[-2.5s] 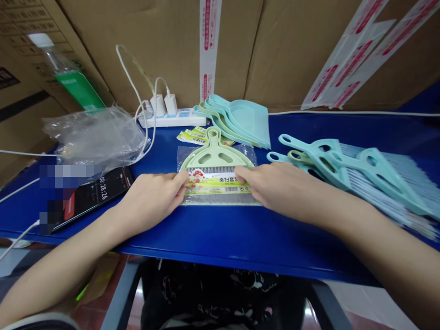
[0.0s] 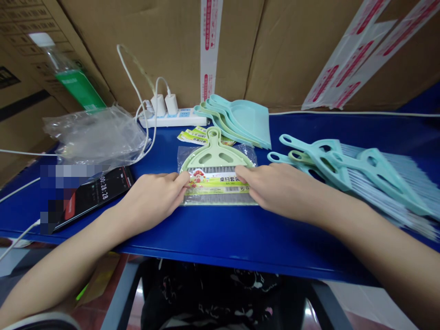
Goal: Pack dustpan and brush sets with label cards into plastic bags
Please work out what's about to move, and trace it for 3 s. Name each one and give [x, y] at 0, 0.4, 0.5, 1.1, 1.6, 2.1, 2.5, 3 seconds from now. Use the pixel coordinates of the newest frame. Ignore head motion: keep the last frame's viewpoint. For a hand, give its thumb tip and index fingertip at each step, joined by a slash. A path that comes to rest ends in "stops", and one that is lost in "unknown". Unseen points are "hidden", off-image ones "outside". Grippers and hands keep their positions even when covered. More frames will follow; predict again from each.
right hand: [251, 184]/[242, 183] [251, 184]/[242, 183] [251, 184]/[242, 183] [251, 184]/[243, 185] [251, 184]/[242, 184] [252, 184]/[243, 183] [256, 181]/[246, 172] [257, 179]/[246, 161]

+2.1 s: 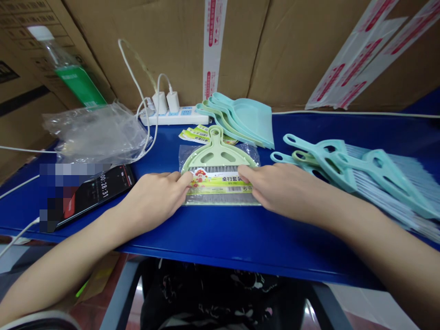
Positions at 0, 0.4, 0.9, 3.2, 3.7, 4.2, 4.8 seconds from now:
green dustpan and brush set in clear bag: [219, 171] [222, 171] [227, 169] hidden [329, 121] hidden hidden
left hand: [186, 187]/[181, 188] [183, 187]/[179, 187] [180, 186]/[179, 186] [193, 195]/[199, 194] [196, 188]/[202, 189] [225, 172]/[228, 167] [250, 135]/[252, 136]
right hand: [255, 184]/[245, 183] [259, 181]/[249, 172] [260, 179]/[249, 161] unknown

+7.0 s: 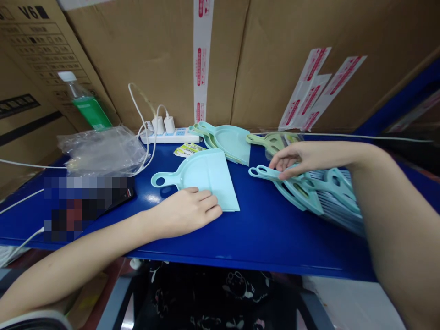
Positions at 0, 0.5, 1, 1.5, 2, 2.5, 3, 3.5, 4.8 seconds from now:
light blue dustpan: [206, 179] [207, 180] [207, 180] [209, 186] [223, 204] [226, 209] [226, 214] stops
light blue hand brush: [305, 187] [298, 185] [282, 185] [259, 191] [246, 197] [234, 201] [227, 204] [225, 205] [222, 205]
left hand: [212, 208]/[209, 214] [213, 210]/[208, 216] [213, 210]/[208, 215] [214, 217]/[209, 221] [225, 232]/[230, 232] [234, 237]/[240, 234] [208, 191]/[201, 194] [196, 177]/[184, 188] [200, 192]/[196, 196]
right hand: [274, 176]/[270, 175] [262, 174]/[266, 175] [246, 179]/[239, 175] [221, 185]/[215, 183] [208, 191]/[200, 186] [197, 192]/[192, 187] [209, 196]/[198, 190] [212, 203]/[196, 184] [208, 217]/[190, 184]

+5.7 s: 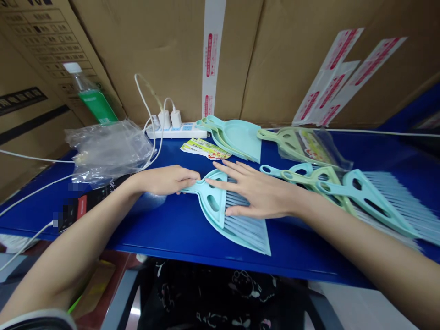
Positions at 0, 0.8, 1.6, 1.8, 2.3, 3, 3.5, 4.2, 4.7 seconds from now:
light blue dustpan: [232, 213] [226, 220] stops
yellow-green label card: [205, 150] [205, 150] [204, 154] [206, 154] [211, 160] [245, 213] [244, 215] stops
left hand: [199, 183]/[187, 191] [188, 162]/[190, 155] [202, 167]/[204, 156] [204, 167]/[203, 159] [201, 163]/[201, 166] [229, 223]/[234, 222] [235, 254]/[235, 225] [239, 257]/[235, 224] [203, 177]/[189, 182]
right hand: [223, 217]/[204, 182] [229, 181]/[212, 171] [233, 177]/[211, 173] [232, 179]/[211, 174] [245, 161]/[236, 164] [236, 172]/[236, 175] [237, 173]/[237, 177] [240, 172]/[238, 176] [244, 172]/[238, 178]

